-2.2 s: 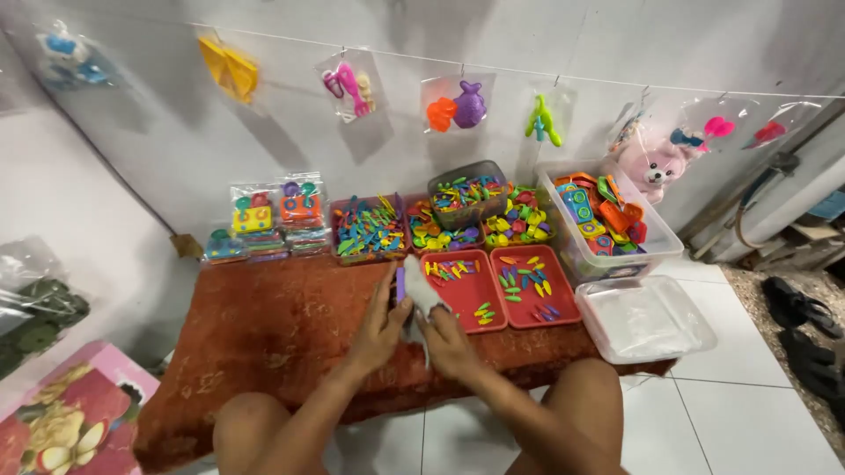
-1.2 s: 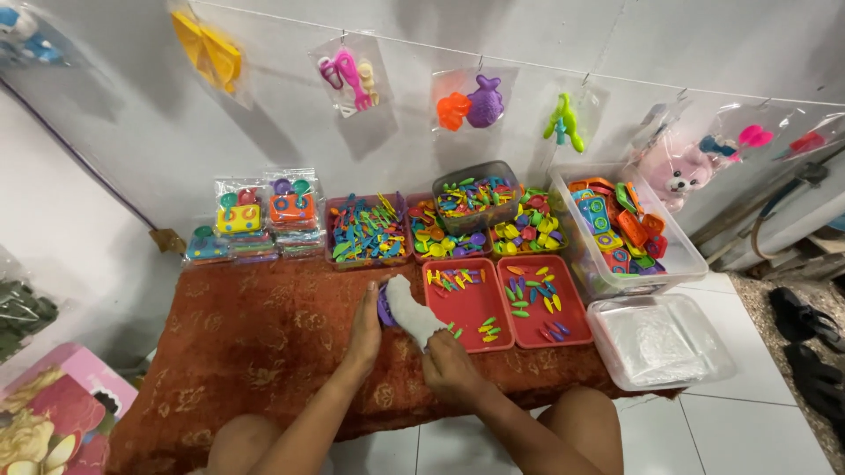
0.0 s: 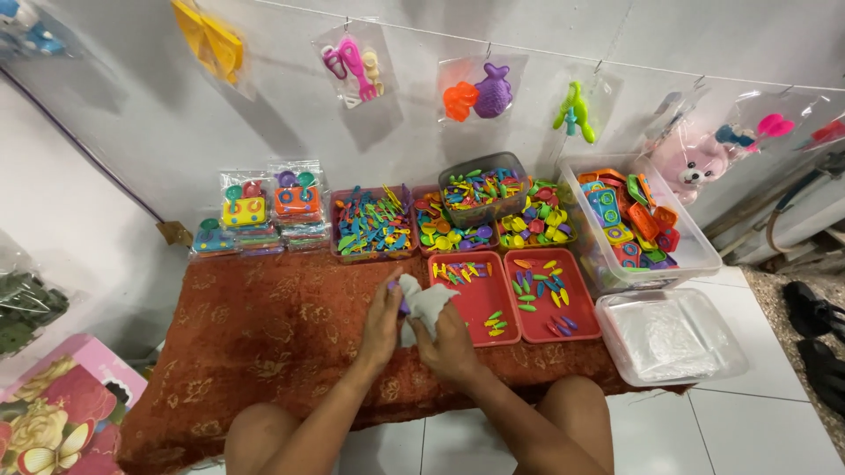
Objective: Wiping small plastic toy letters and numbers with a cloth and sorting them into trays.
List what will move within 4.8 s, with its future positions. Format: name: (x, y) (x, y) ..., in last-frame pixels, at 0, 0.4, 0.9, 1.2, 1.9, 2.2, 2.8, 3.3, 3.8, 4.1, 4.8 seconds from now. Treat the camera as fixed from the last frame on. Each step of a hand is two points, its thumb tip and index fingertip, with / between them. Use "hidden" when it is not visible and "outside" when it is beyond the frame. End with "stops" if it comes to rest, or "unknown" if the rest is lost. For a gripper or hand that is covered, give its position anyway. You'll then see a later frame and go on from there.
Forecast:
purple toy stove: (397, 296) (396, 292) (397, 292) (397, 286) (407, 284) (404, 282) (394, 274) (396, 279) (388, 276) (381, 282) (363, 277)
left hand: (398, 284)/(400, 267) (400, 286)/(396, 266) (396, 292)/(398, 267) (400, 295)/(398, 264) (409, 292)/(414, 259) (404, 290)/(408, 257) (394, 282)/(397, 251) (395, 286)/(400, 254) (385, 284)/(391, 253) (371, 280)/(383, 253) (348, 270)/(354, 247)
right hand: (408, 319)/(413, 314) (437, 307)/(429, 304) (424, 322)/(413, 308) (420, 327)/(415, 318) (419, 312)/(415, 303) (414, 312)/(418, 315) (422, 309)/(418, 311) (414, 312)/(420, 332) (407, 330)/(413, 333) (404, 341)/(418, 337) (422, 329)/(422, 311)

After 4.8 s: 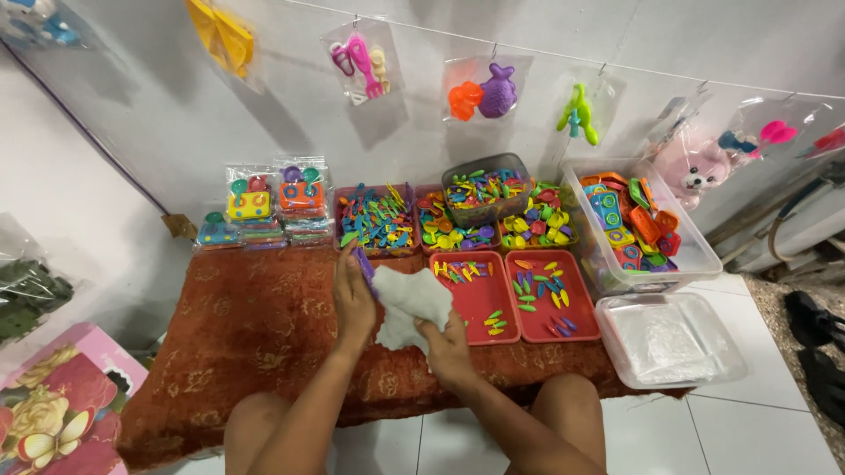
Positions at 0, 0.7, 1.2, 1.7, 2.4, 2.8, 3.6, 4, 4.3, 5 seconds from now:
light grey wiping cloth: (411, 303) (406, 292) (420, 281) (393, 297) (410, 284) (405, 288) (397, 292) (399, 299) (409, 278) (407, 290)
purple toy stove: (366, 270) (378, 281) (375, 289) (382, 311) (390, 294) (393, 310) (387, 310) (376, 296) (391, 298) (395, 314)
left hand: (351, 263)/(358, 241) (365, 271)/(385, 251) (345, 263)/(380, 262) (357, 262)/(384, 279) (368, 268)/(392, 276) (377, 275)/(398, 277) (366, 264)/(390, 272) (361, 259)/(386, 259) (374, 260)/(399, 264) (385, 273)/(406, 280)
right hand: (422, 324)/(423, 307) (412, 332)/(409, 325) (421, 301)/(417, 291) (396, 330)/(390, 305) (419, 313)/(410, 295) (407, 325)/(410, 322) (409, 323)/(398, 321) (408, 314)/(393, 317) (415, 302)/(405, 307) (407, 317)/(401, 332)

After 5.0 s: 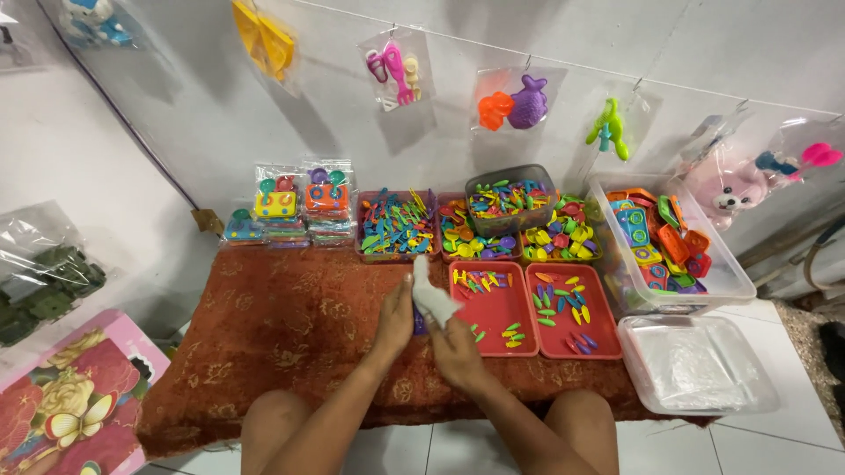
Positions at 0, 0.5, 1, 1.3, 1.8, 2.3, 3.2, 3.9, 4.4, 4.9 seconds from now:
light grey wiping cloth: (432, 296) (417, 308) (425, 300) (432, 293) (431, 300) (442, 300) (470, 276) (445, 281) (470, 277) (434, 320)
purple toy stove: (419, 318) (404, 320) (404, 302) (415, 312) (416, 320) (413, 302) (401, 286) (428, 290) (425, 309) hidden
left hand: (411, 277)/(430, 286) (387, 276)/(415, 275) (383, 271)/(411, 283) (401, 274)/(426, 294) (406, 274)/(426, 294) (397, 271)/(419, 285) (379, 260)/(400, 258) (426, 283)/(429, 280) (408, 302)/(415, 306) (413, 288)/(434, 303)
right hand: (430, 322)/(423, 336) (421, 342)/(423, 341) (436, 316)/(425, 300) (432, 321)/(425, 298) (420, 327)/(433, 346) (457, 297)/(448, 292) (479, 285)/(467, 281) (435, 297)/(431, 329) (465, 280)/(465, 306) (439, 307)/(453, 310)

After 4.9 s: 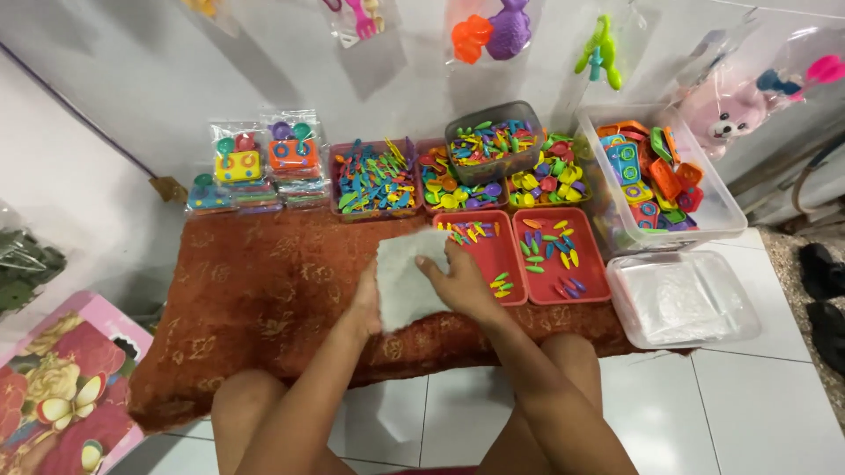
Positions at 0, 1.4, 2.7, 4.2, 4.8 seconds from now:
light grey wiping cloth: (412, 276) (398, 249) (410, 226) (422, 230) (413, 240)
small red plastic toy piece: hidden hidden (396, 208) (424, 241) hidden
left hand: (388, 244)/(413, 256) (368, 240)/(381, 232) (397, 210)/(372, 199) (413, 241)/(415, 233) (408, 244)/(402, 233)
right hand: (416, 262)/(431, 264) (553, 191)/(558, 181) (437, 238)/(429, 219) (431, 236)/(428, 247) (417, 259)/(409, 242)

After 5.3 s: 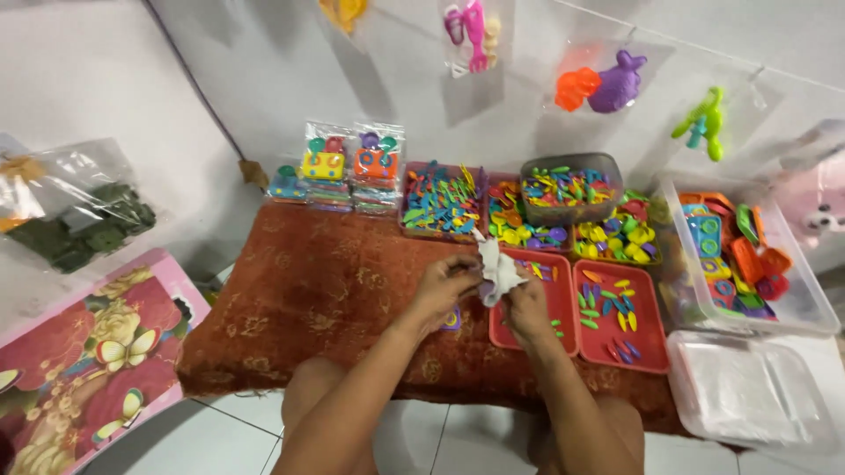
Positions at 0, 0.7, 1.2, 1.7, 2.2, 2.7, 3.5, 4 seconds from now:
light grey wiping cloth: (496, 270) (483, 264) (484, 262) (502, 267) (500, 274) (500, 264) (486, 271) (488, 294)
small red plastic toy piece: hidden (480, 270) (484, 264) (492, 261) (500, 258) (509, 254) (490, 260) (487, 262)
left hand: (485, 275)/(480, 261) (465, 264)/(467, 258) (474, 266)/(476, 256) (496, 276)/(490, 255) (496, 285)/(485, 264) (491, 295)/(494, 281) (484, 283)/(498, 267) (484, 265)/(494, 256)
right hand: (496, 277)/(493, 259) (489, 281)/(490, 257) (491, 276)/(487, 255) (506, 275)/(498, 263) (507, 277)/(499, 275) (511, 272)/(516, 268) (474, 305)/(479, 269) (489, 311)/(483, 282)

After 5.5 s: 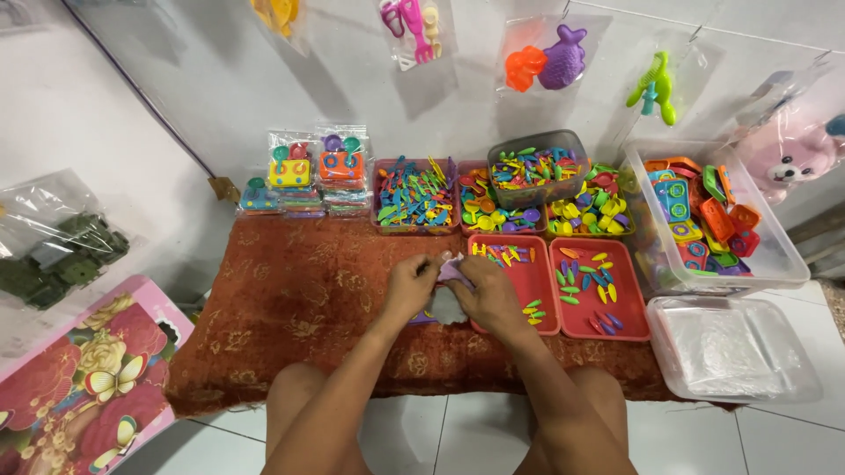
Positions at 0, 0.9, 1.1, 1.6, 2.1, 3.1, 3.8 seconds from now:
light grey wiping cloth: (450, 285) (466, 261) (465, 281) (464, 299) (453, 275) (464, 271) (472, 272)
left hand: (440, 264)/(443, 272) (450, 261)/(450, 264) (453, 267)/(454, 256) (456, 271)/(462, 256) (438, 260)/(445, 246) (451, 268)/(448, 263) (460, 275)/(463, 251)
right hand: (449, 284)/(459, 281) (466, 268)/(467, 268) (462, 272)/(461, 269) (459, 270)/(462, 274) (483, 250)/(459, 254) (472, 269)/(466, 261) (472, 266)/(480, 254)

